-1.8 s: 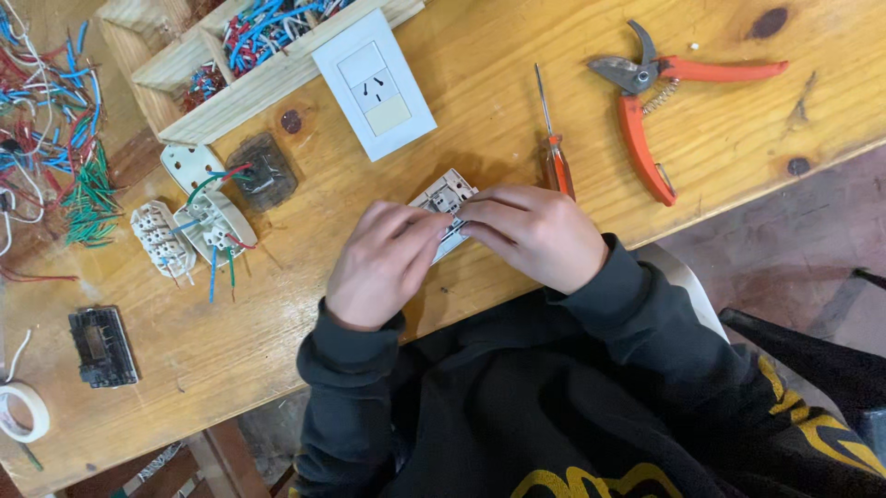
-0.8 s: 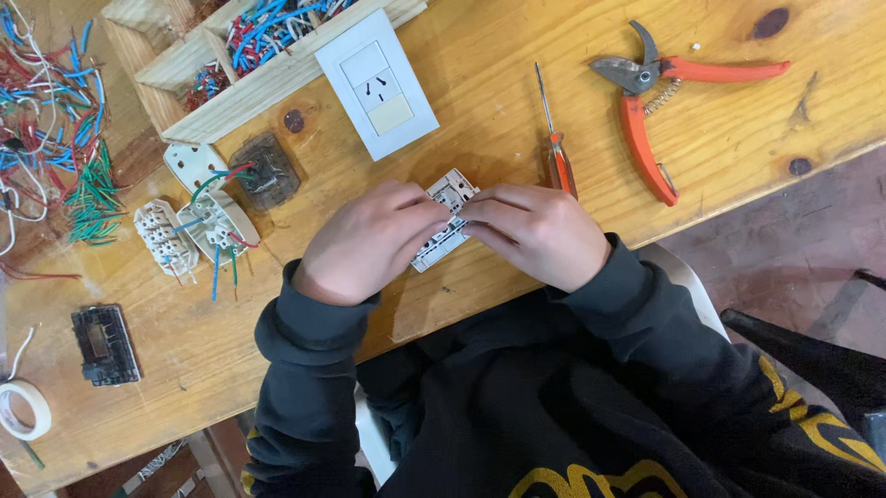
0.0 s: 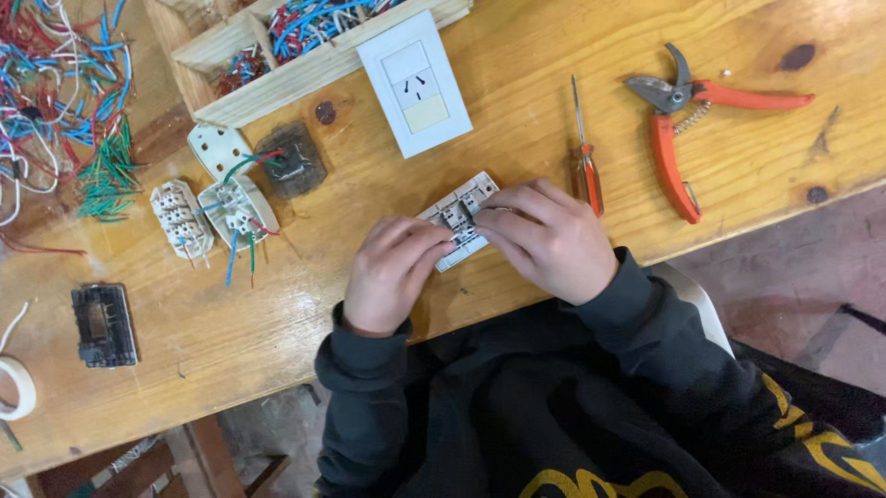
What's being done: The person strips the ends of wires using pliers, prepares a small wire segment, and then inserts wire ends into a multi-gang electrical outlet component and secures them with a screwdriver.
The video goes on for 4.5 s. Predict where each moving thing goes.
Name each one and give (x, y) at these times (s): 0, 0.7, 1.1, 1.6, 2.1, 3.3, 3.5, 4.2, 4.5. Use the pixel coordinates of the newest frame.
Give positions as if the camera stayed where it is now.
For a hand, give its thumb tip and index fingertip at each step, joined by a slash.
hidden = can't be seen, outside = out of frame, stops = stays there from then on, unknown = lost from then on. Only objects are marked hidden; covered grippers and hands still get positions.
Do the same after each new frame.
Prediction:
white multi-gang outlet component: (460, 220) (461, 218) (476, 223) (494, 219) (521, 181) stops
left hand: (452, 243)/(454, 236) (452, 245)/(459, 239) (472, 267)/(442, 208) (467, 256)/(456, 213) (434, 268)/(472, 240) (590, 17)/outside (606, 13)/outside (531, 184)/(566, 132) (551, 136)/(574, 102)
right hand: (481, 222)/(479, 222) (486, 227)/(471, 228) (532, 227)/(526, 196) (511, 249)/(496, 191) (599, 197)/(627, 184) outside outside outside outside

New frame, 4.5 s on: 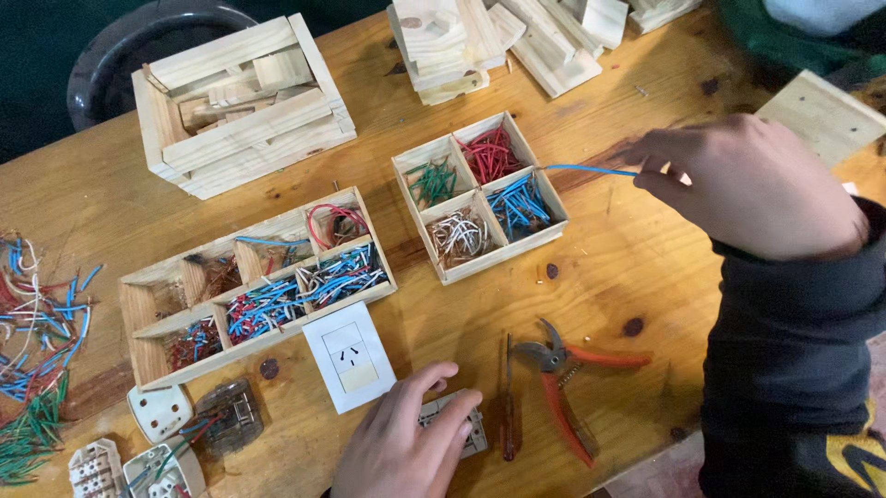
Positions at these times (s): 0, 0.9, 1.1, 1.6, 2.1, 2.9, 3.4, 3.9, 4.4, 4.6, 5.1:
white multi-gang outlet component: (454, 425) (454, 425) (454, 425) (454, 425) (444, 421) (428, 440) (416, 446) (412, 455) stops
short blue wire: (588, 169) outside outside outside (514, 486) (484, 447) (475, 477) (432, 495) outside outside outside
left hand: (459, 423)/(472, 399) outside outside outside outside/(413, 470) outside/(375, 431) outside/(373, 468) outside/(361, 477) stops
right hand: (650, 178)/(625, 167) outside outside outside outside (454, 470)/(454, 463) (443, 482)/(447, 474) outside outside outside outside

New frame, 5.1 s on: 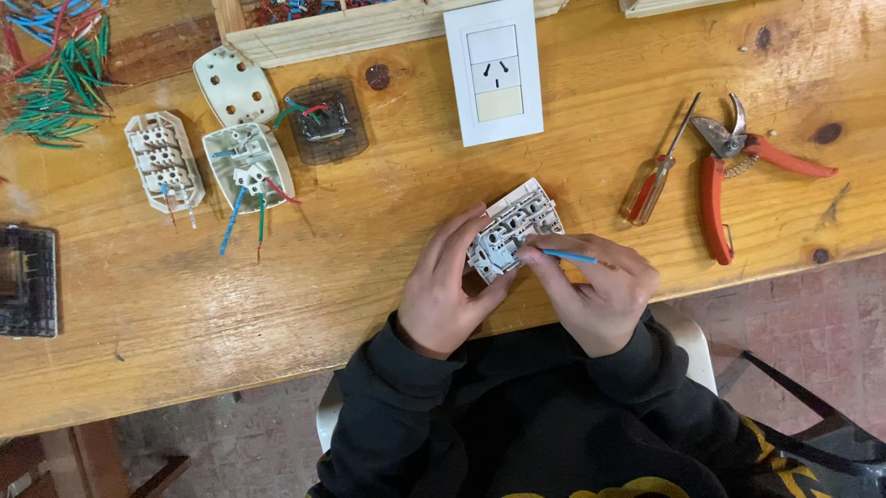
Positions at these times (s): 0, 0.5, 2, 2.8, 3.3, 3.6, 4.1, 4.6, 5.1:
white multi-gang outlet component: (514, 231) (510, 230) (509, 228) (513, 215) (531, 214) (544, 219) (505, 220) (498, 207) (493, 205)
short blue wire: (563, 255) (564, 251) (562, 255) (638, 224) (602, 187) stops
red-handled screwdriver: (666, 160) (666, 160) (666, 160) (666, 160) (666, 160) (666, 160) (671, 156) (544, 284) (554, 278)
left hand: (515, 268)/(489, 217) (514, 265)/(487, 216) (514, 262)/(487, 216) (502, 254)/(482, 204) (502, 260)/(482, 207) (507, 258)/(492, 212) (481, 255)/(455, 218) (481, 249)/(451, 203) (487, 252)/(444, 207)
right hand: (528, 242)/(532, 243) (524, 250)/(527, 246) (520, 248)/(519, 245) (601, 223)/(594, 239) (596, 209)/(608, 238) (734, 172)/(742, 192) (669, 211)/(687, 231) (582, 308)/(586, 306) (579, 304)/(590, 282)

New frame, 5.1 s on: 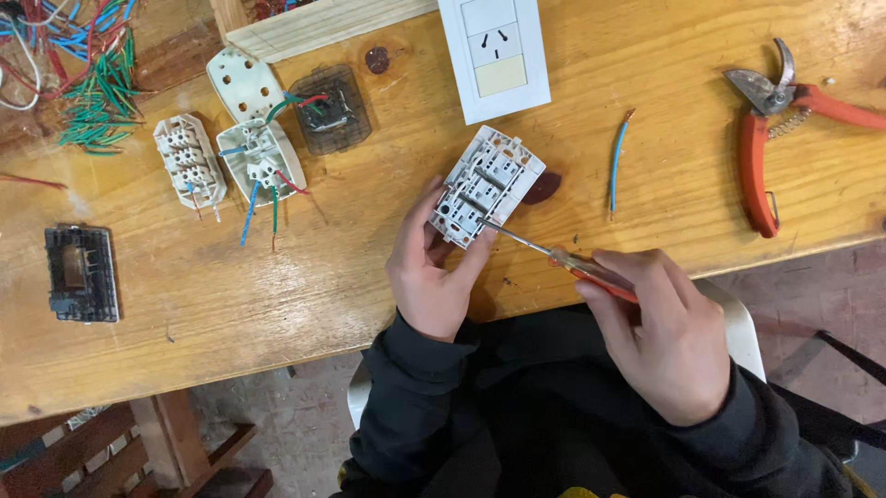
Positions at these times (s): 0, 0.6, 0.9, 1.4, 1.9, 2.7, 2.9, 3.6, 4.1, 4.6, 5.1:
short blue wire: (616, 163) (616, 163) (616, 163) (616, 163) (616, 163) (616, 163) (616, 163) (616, 163) (615, 169) (598, 168) (582, 222)
red-handled screwdriver: (563, 259) (566, 279) (559, 283) (561, 281) (564, 286) (565, 289) (567, 283) (678, 104) (687, 115) stops
left hand: (492, 235)/(445, 190) (495, 243)/(444, 199) (494, 244)/(447, 203) (498, 245)/(450, 203) (497, 244)/(450, 199) (499, 246)/(455, 200) (500, 246)/(454, 200) (477, 237)/(425, 200) (483, 246)/(436, 203) (486, 239)/(440, 196) (491, 232)/(453, 187)
right hand: (591, 285)/(604, 262) (571, 307)/(589, 287) (584, 284)/(584, 333) (583, 284)/(560, 314) (592, 278)/(555, 311) (565, 307)/(579, 297) (592, 280)/(580, 319) (649, 120)/(677, 122) (599, 187)/(635, 192) (618, 200)/(628, 199) (542, 229)/(555, 215)

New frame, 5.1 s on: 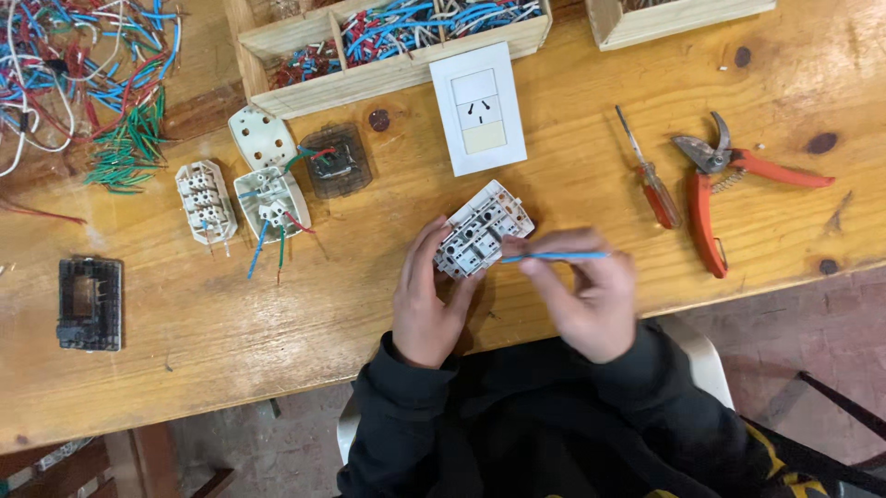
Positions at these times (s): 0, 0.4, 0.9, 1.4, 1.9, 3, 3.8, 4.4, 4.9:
short blue wire: (556, 256) (518, 261) (509, 258) (506, 255) (505, 260) (458, 267) (443, 227) (443, 224) (443, 238)
red-handled screwdriver: (647, 170) (647, 170) (647, 170) (647, 170) (647, 170) (647, 170) (655, 200) (542, 305) (541, 306)
right hand: (523, 262)/(534, 250) (488, 261)/(489, 254) (489, 255)/(489, 251) (490, 254)/(493, 250) (488, 256)/(484, 251) (476, 259)/(473, 250) (670, 234)/(683, 222) (560, 328)/(561, 301) (557, 324)/(559, 318)

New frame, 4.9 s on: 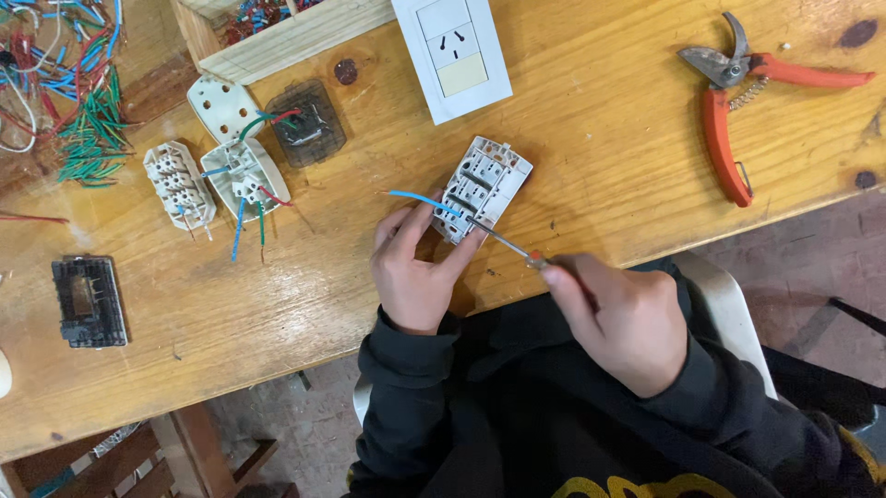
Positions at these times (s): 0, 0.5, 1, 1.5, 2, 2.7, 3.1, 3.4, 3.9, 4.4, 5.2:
white multi-gang outlet component: (482, 190) (476, 186) (467, 181) (464, 174) (458, 167) (462, 168) (461, 169) (464, 169) (471, 166) (473, 176) (467, 175)
short blue wire: (419, 198) (408, 191) (406, 202) (398, 197) (400, 179) (436, 212) (432, 211) (431, 215) (425, 199) (407, 187) (399, 179)
red-handled screwdriver: (536, 260) (525, 260) (531, 253) (499, 271) (523, 274) (577, 232) (570, 229) (548, 246) (531, 259) (521, 247) (505, 235)
left hand: (482, 232)/(435, 192) (469, 229)/(432, 200) (467, 219)/(421, 170) (466, 209)/(428, 174) (466, 204)/(414, 183) (453, 204)/(446, 193) (446, 200)/(448, 198) (468, 205)/(416, 155) (480, 200)/(433, 157) (484, 208)/(437, 169) (471, 203)/(436, 168)
right hand: (554, 278)/(556, 270) (561, 296)/(553, 285) (541, 287)/(558, 236) (520, 266)/(542, 241) (519, 288)/(535, 280) (579, 247)/(581, 222) (568, 243)/(579, 216) (545, 259)/(557, 235) (541, 270)/(540, 251) (533, 260)/(524, 244) (551, 283)/(534, 259)

